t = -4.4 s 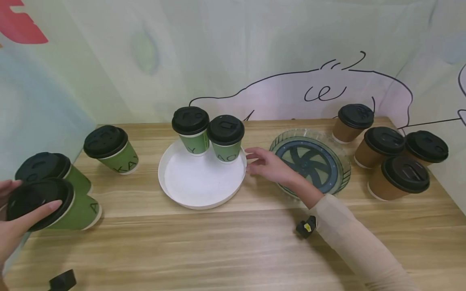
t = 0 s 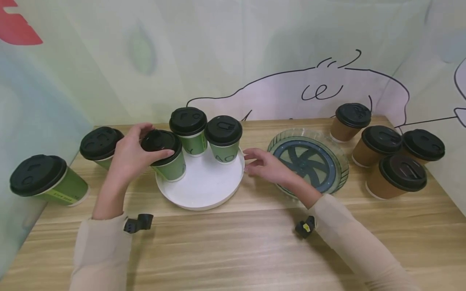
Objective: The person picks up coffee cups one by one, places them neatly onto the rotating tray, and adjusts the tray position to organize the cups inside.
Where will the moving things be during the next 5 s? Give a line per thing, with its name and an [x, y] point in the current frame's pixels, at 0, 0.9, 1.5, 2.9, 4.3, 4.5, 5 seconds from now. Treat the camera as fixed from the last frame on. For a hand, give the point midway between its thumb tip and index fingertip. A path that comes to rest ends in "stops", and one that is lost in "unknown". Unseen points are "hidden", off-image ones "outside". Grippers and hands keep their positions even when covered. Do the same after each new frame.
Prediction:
green coffee cup with black lid: [190, 131] [190, 131] [192, 130] [195, 130] [200, 129] stops
left hand: [154, 137] [153, 138] [136, 134] [92, 140] [34, 164] [30, 166] [23, 170]

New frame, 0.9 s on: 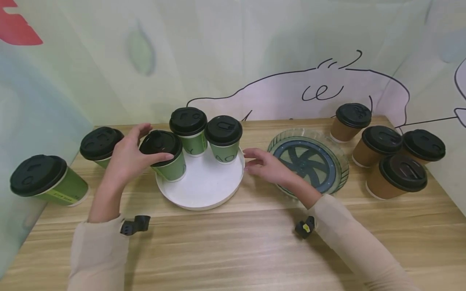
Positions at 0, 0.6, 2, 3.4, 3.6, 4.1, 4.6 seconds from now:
green coffee cup with black lid: [190, 131] [192, 130] [195, 130] [200, 129] stops
left hand: [153, 138] [136, 134] [92, 140] [34, 164] [30, 166] [23, 170] [24, 172]

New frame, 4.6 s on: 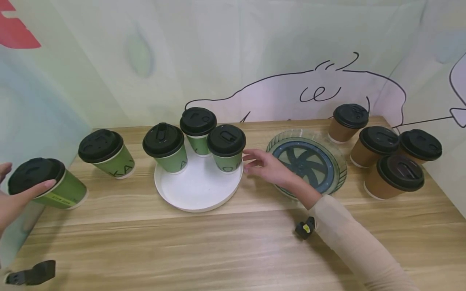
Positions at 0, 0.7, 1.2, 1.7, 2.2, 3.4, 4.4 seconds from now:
green coffee cup with black lid: [48, 184] [48, 184] [48, 184] [48, 184] [48, 184] [46, 185] [62, 183]

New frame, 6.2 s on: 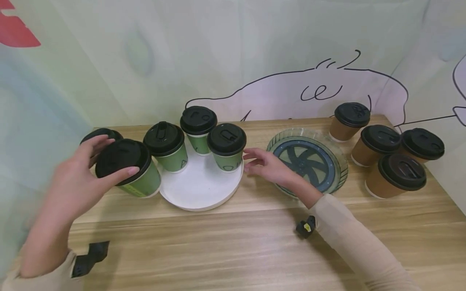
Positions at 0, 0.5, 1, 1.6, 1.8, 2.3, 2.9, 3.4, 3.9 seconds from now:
green coffee cup with black lid: [130, 168] [146, 169] [160, 170] [171, 174] [174, 175] stops
left hand: [114, 151] [131, 152] [148, 153] [161, 158] [163, 159] [166, 160] stops

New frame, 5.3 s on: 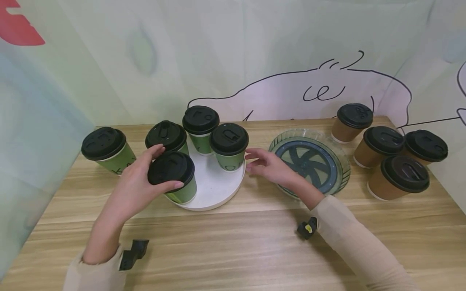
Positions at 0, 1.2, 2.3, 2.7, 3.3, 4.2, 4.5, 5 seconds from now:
green coffee cup with black lid: [170, 141] [172, 140] [177, 137] [179, 135] [183, 134] [187, 133] stops
green coffee cup with black lid: [174, 178] [172, 175] [166, 170] [166, 168] [164, 165] [164, 160] stops
green coffee cup with black lid: [202, 129] [205, 129] [212, 128] [214, 129] [218, 130] [222, 132] stops
green coffee cup with black lid: [229, 147] [230, 151] [230, 157] [229, 158] [227, 163] [225, 167] stops
left hand: [165, 163] [140, 149] [109, 139] [102, 136] [93, 137] stops

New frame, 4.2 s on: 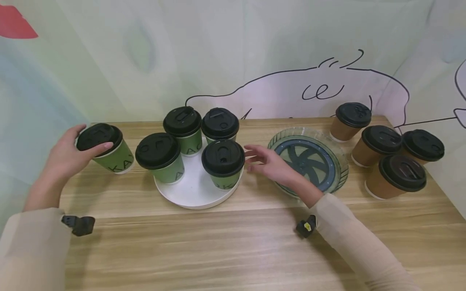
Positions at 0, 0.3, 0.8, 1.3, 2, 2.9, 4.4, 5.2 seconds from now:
green coffee cup with black lid: [106, 149] [106, 149] [107, 149] [106, 150] [108, 152] [109, 158] [111, 176] [125, 183]
left hand: [90, 132] [92, 131] [90, 131] [90, 133] [89, 135] [90, 141] [94, 160] [109, 166]

